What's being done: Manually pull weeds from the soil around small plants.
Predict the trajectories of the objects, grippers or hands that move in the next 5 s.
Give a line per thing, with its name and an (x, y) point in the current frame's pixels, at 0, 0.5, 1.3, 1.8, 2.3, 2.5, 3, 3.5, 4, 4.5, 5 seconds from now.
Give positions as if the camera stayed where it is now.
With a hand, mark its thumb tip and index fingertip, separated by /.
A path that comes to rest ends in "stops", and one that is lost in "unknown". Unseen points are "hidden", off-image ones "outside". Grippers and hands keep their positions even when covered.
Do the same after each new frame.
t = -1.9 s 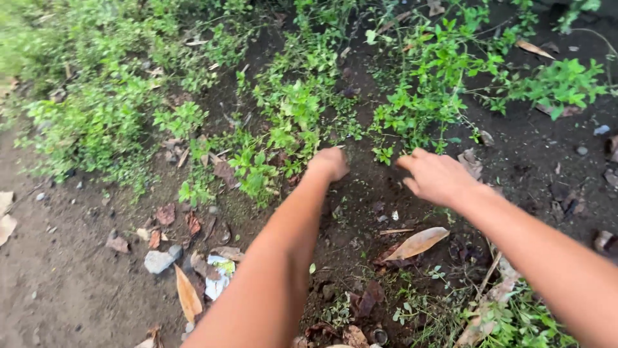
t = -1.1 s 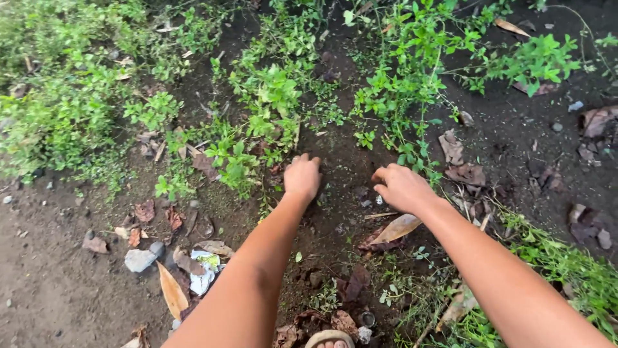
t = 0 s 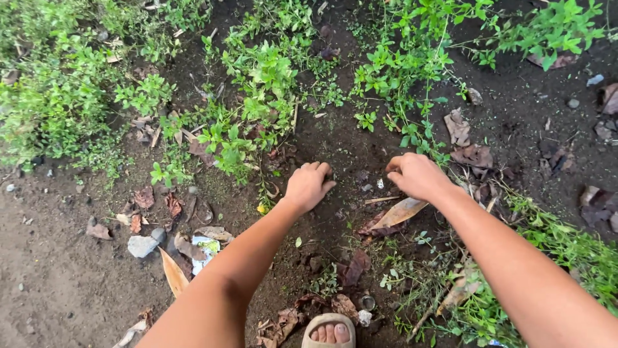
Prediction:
left hand: (333, 182)/(325, 174) (308, 178)/(314, 164) (328, 166)/(320, 161) (317, 169)/(313, 162) (323, 159)/(316, 149) (323, 157)/(319, 153) (329, 160)/(326, 154) (330, 162)/(327, 154) (321, 157)/(320, 155) (330, 162)/(328, 160) (339, 157)/(335, 150)
right hand: (391, 177)/(389, 171) (387, 176)/(385, 172) (387, 177)/(385, 172) (394, 177)/(393, 172) (388, 179)/(387, 174) (395, 184)/(393, 179) (393, 185)/(391, 179) (384, 181)/(382, 175) (384, 182)/(383, 177) (364, 167)/(363, 159) (369, 166)/(369, 163)

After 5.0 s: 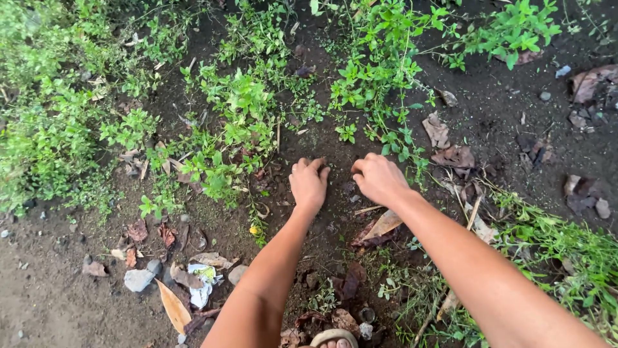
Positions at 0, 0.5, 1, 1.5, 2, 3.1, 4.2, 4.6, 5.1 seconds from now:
left hand: (327, 169)/(323, 162) (321, 176)/(316, 173) (326, 178)/(321, 172) (317, 167)/(313, 170) (324, 167)/(322, 169) (326, 179)/(324, 177) (328, 188)/(324, 181) (305, 177)/(303, 176) (313, 191)/(310, 188)
right hand: (356, 176)/(356, 173) (341, 168)/(340, 164) (340, 158)/(342, 157) (358, 150)/(365, 152) (352, 155)/(360, 158) (351, 167)/(353, 165) (357, 167)/(360, 166) stops

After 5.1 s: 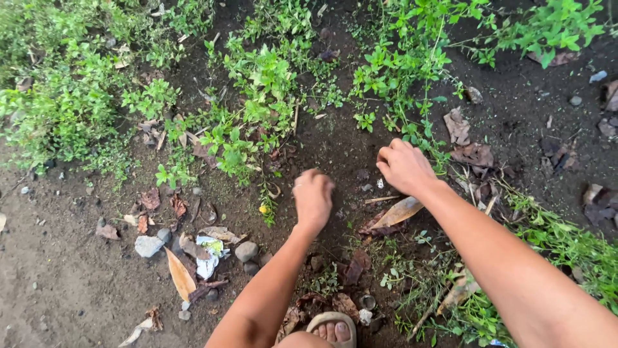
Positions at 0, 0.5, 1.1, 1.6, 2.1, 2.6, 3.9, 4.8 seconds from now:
left hand: (330, 184)/(327, 182) (346, 201)/(340, 195) (347, 194)/(345, 188) (349, 203)/(348, 194) (355, 200)/(348, 191) (342, 186)/(338, 183) (370, 216)/(375, 204) (335, 212)/(336, 203)
right hand: (380, 164)/(383, 163) (378, 165)/(381, 163) (380, 167)/(384, 165) (380, 166)/(383, 164) (385, 168)/(387, 165) (385, 165)/(389, 163) (382, 166)/(385, 164) (367, 165)/(370, 161)

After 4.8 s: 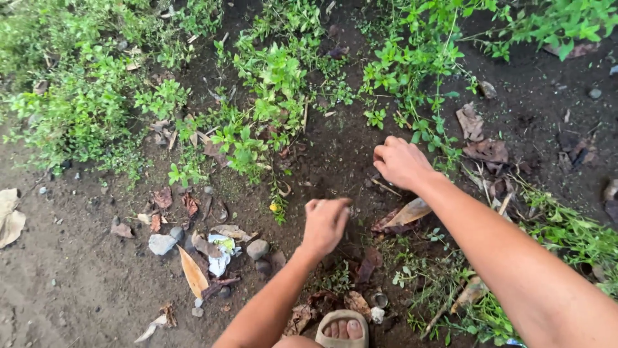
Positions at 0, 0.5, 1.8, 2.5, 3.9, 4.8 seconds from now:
left hand: (344, 209)/(346, 200) (336, 200)/(338, 187) (338, 199)/(330, 195) (338, 190)/(335, 187) (314, 194)/(309, 192) (317, 204)/(315, 198)
right hand: (376, 162)/(379, 158) (380, 164)/(385, 161) (387, 166)/(390, 164) (387, 169)/(391, 167) (383, 166)/(385, 163) (373, 168)/(376, 163)

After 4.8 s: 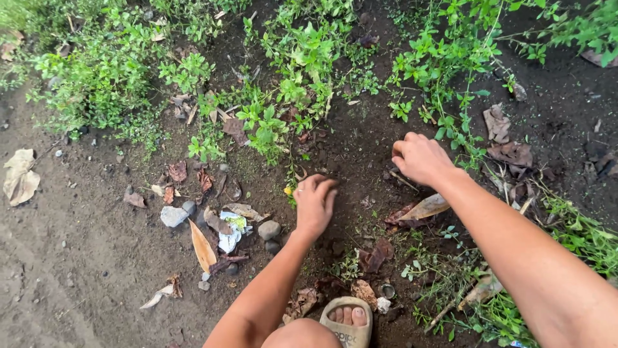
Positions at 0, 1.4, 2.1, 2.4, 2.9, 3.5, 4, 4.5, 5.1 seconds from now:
left hand: (334, 192)/(332, 185) (338, 218)/(337, 212) (333, 203)/(328, 200) (333, 221)/(329, 213) (337, 219)/(334, 212) (347, 227)/(340, 218) (350, 188)/(346, 183) (403, 150)/(403, 149) (379, 103)/(378, 103)
right hand: (395, 160)/(398, 156) (393, 160)/(396, 156) (397, 161)/(400, 156) (396, 161)/(399, 158) (397, 161)/(399, 157) (396, 161)/(397, 156) (405, 160)/(407, 149) (464, 156)/(467, 137) (464, 164)/(464, 153)

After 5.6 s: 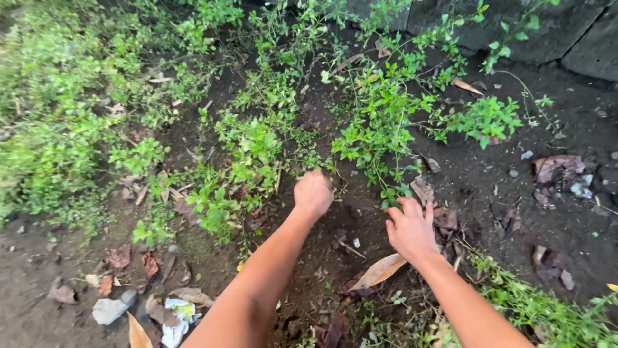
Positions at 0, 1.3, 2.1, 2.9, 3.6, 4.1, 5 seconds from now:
left hand: (324, 186)/(321, 187) (321, 182)/(319, 179) (340, 216)/(337, 214) (340, 189)/(333, 193) (369, 225)/(371, 218) (388, 235)/(389, 228) (391, 220)/(392, 211)
right hand: (388, 222)/(388, 212) (399, 230)/(398, 224) (394, 224)/(395, 214) (412, 229)/(411, 220) (392, 236)/(394, 233) (398, 238)/(399, 232) (427, 228)/(428, 224)

